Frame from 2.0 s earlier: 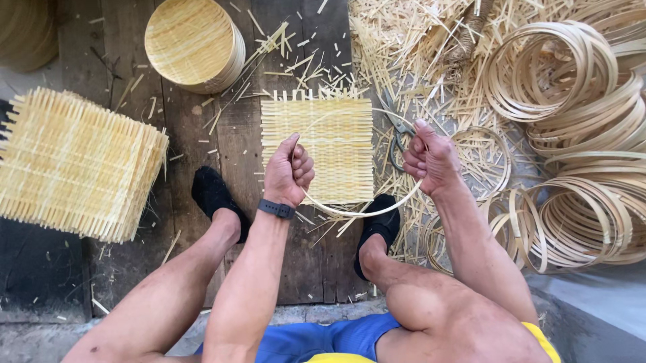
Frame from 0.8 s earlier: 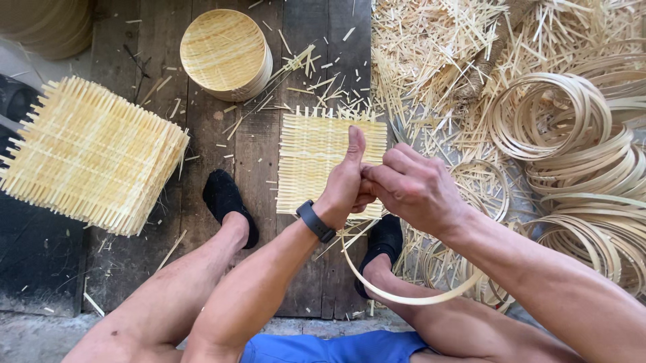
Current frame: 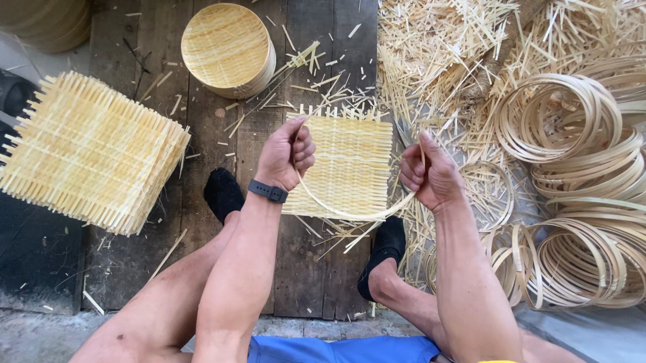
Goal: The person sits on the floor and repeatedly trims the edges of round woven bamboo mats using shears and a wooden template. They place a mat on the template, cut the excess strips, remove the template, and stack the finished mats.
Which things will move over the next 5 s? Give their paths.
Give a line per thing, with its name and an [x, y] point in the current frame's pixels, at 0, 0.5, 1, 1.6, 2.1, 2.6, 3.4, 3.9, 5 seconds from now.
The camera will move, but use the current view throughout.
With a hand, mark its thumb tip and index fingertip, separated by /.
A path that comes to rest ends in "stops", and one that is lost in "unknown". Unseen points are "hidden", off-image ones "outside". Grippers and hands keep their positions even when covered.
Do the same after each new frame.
bamboo hoop: [358, 167] [338, 166] [335, 169] [334, 176] [336, 173] [338, 166] [336, 169] [331, 174] [341, 173]
woven bamboo mat: [337, 166] [337, 166] [337, 166] [337, 166] [335, 163] [337, 146] [339, 154] [333, 165] [350, 164]
large metal shears: [407, 147] [407, 147] [407, 147] [407, 147] [407, 147] [407, 147] [407, 147] [407, 147] [410, 170]
left hand: [299, 114]/[299, 134] [291, 153]/[290, 147] [293, 167]/[290, 160] [293, 172]/[290, 167] [316, 147]/[312, 136] [335, 123]/[332, 124] [313, 119]/[304, 111] [294, 151]/[295, 158] [365, 177]/[313, 149]
right hand: [427, 130]/[409, 150] [382, 165]/[387, 160] [373, 173]/[379, 166] [373, 176]/[379, 170] [343, 191]/[356, 162] [323, 176]/[326, 154] [319, 119]/[320, 125] [306, 128]/[319, 130] [406, 202]/[415, 189]

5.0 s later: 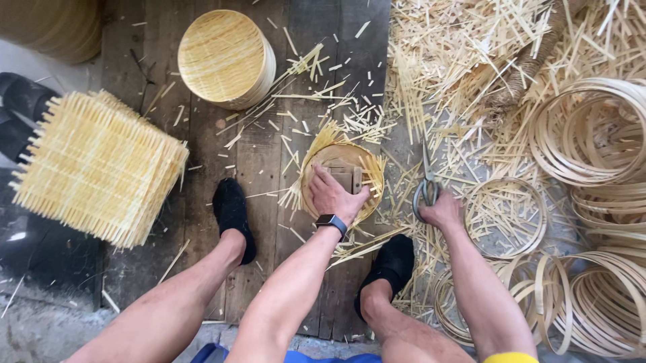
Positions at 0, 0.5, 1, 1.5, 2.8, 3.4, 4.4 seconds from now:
bamboo hoop: [342, 184] [339, 181] [341, 185] [352, 195] [348, 198] stops
woven bamboo mat: [342, 182] [339, 179] [343, 183] [354, 194] [348, 198] stops
round wooden template: [342, 183] [340, 180] [342, 184] [352, 194] [349, 197] [342, 195] [345, 200]
large metal shears: [428, 177] [436, 195] [418, 203] [406, 192] [397, 181] [403, 185] [398, 179]
left hand: [368, 188]/[314, 158] [358, 195]/[325, 148] [360, 206]/[340, 156] [363, 218]/[356, 169] [345, 228]/[364, 183] [362, 210]/[333, 169] [351, 225]/[351, 174]
right hand: [422, 211]/[434, 197] [401, 202]/[402, 206] [404, 218]/[425, 212] [421, 205]/[437, 198] [414, 193]/[429, 185] [413, 191]/[424, 184] [418, 190]/[424, 181]

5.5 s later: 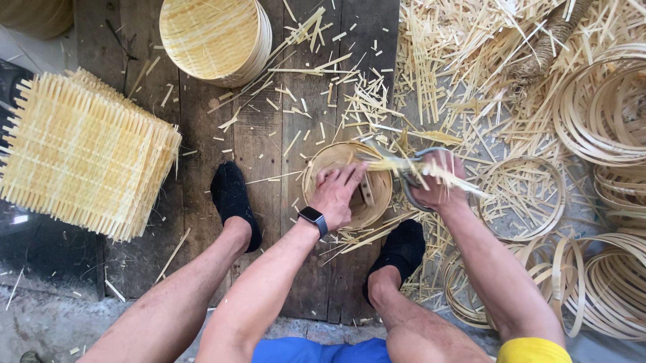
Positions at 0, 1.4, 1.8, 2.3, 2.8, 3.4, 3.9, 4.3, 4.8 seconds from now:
bamboo hoop: [347, 186] [352, 187] [352, 192] [350, 191] [355, 185] [344, 181] [332, 169] [321, 159] [344, 100]
woven bamboo mat: [347, 186] [352, 187] [352, 192] [350, 191] [355, 185] [344, 181] [332, 169] [321, 159] [344, 100]
round wooden template: [348, 186] [352, 188] [352, 192] [350, 191] [355, 183] [345, 185] [364, 165] [429, 188] [402, 190]
large metal shears: [402, 165] [448, 149] stops
left hand: [341, 208]/[360, 156] [356, 147]/[352, 131] [368, 152]/[365, 147] [315, 176]/[311, 172] [313, 187]/[315, 183] [319, 192]/[317, 190] [333, 173]/[333, 158] [296, 140]/[285, 131] [320, 155]/[333, 139]
right hand: [416, 173]/[429, 162] [426, 178]/[439, 169] [388, 185]/[391, 186] [386, 201]/[388, 197] [390, 203]/[384, 201] [370, 219]/[395, 185] [371, 201]/[390, 162] [459, 209]/[440, 182] [436, 210]/[415, 187]

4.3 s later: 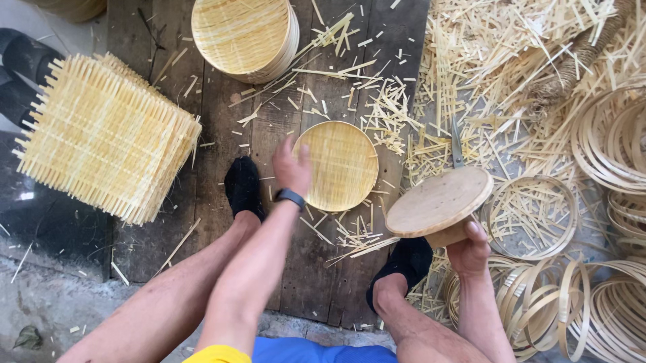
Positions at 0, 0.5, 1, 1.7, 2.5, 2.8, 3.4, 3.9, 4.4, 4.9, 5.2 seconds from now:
bamboo hoop: [335, 166] [362, 112] [234, 20] [242, 31] stops
woven bamboo mat: [335, 166] [362, 112] [234, 20] [242, 31] stops
round wooden template: [439, 204] [412, 203] [364, 196] [359, 175] [351, 177] hidden hidden hidden hidden hidden hidden
woven bamboo mat: [103, 138] [103, 138] [103, 138] [105, 133] [213, 92] [355, 179] [355, 176] stops
bamboo hoop: [531, 219] [531, 219] [531, 219] [531, 219] [531, 219] [531, 219] [531, 219] [571, 204] [411, 235] [395, 286] [379, 245]
left hand: [312, 146]/[302, 137] [334, 162]/[348, 148] [243, 78]/[255, 67] [179, 168]/[117, 133] [244, 181]/[249, 157] [347, 241]/[356, 219] [312, 181]/[306, 170] [299, 156]/[266, 136] [371, 171]/[381, 177] [355, 162]/[347, 215] [323, 162]/[342, 191]
right hand: [467, 225]/[449, 199] [445, 225]/[424, 202] [430, 207]/[399, 204] [390, 206]/[385, 190] [421, 205]/[403, 195] [397, 199]/[403, 188] [417, 191]/[427, 183] [536, 223]/[530, 225] [459, 248]/[485, 207] [365, 221]/[371, 217] [397, 174]/[407, 155]

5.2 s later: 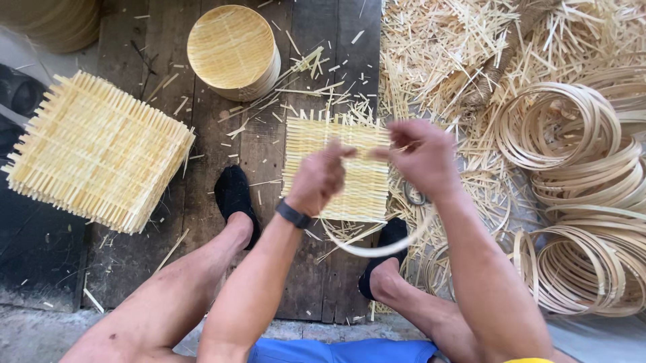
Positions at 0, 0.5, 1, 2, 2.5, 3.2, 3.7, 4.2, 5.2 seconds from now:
woven bamboo mat: [335, 168] [335, 168] [335, 168] [335, 168] [335, 168] [341, 157] [345, 157] [341, 171] [355, 170]
bamboo hoop: [378, 204] [359, 173] [349, 160] [339, 173] [340, 172] [344, 164] [345, 164] [341, 172] [354, 173]
left hand: [325, 140]/[341, 165] [309, 129]/[308, 149] [294, 130]/[301, 143] [298, 169]/[292, 166] [299, 168]/[293, 166] [336, 139]/[332, 125] [341, 125]/[338, 125] [339, 127]/[331, 137] [340, 188]/[344, 179]
right hand: [387, 141]/[392, 128] [421, 143]/[397, 157] [398, 152]/[394, 148] [382, 175]/[387, 169] [380, 176]/[384, 170] [314, 208]/[323, 168] [322, 175]/[325, 153] [356, 132]/[352, 143] [446, 210]/[450, 204]

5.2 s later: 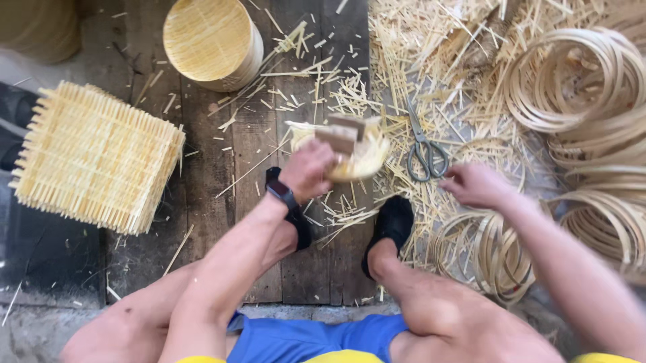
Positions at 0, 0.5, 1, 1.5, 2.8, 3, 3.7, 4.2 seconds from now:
round wooden template: [340, 143] [316, 160] [325, 153] [331, 160] [333, 164] [333, 164] [338, 168] [336, 170]
large metal shears: [420, 137] [417, 146] [410, 164] [391, 157] [387, 152] [387, 157] [386, 158] [379, 150]
woven bamboo mat: [340, 154] [318, 159] [326, 152] [331, 160] [332, 160] [332, 160] [338, 166] [336, 169]
bamboo hoop: [340, 157] [316, 160] [325, 153] [331, 160] [333, 164] [333, 164] [338, 168] [336, 171]
left hand: [328, 173]/[330, 164] [344, 176]/[302, 142] [343, 176]/[336, 154] [349, 179]/[314, 139] [348, 185]/[323, 136] [345, 188]/[324, 136] [347, 196]/[342, 144] [351, 176]/[318, 119]
right hand: [442, 186]/[448, 179] [416, 178]/[429, 164] [399, 180]/[416, 178] [400, 161]/[409, 159] [397, 161]/[410, 153] [405, 163]/[408, 157] [406, 163]/[408, 156] [392, 162]/[403, 147]

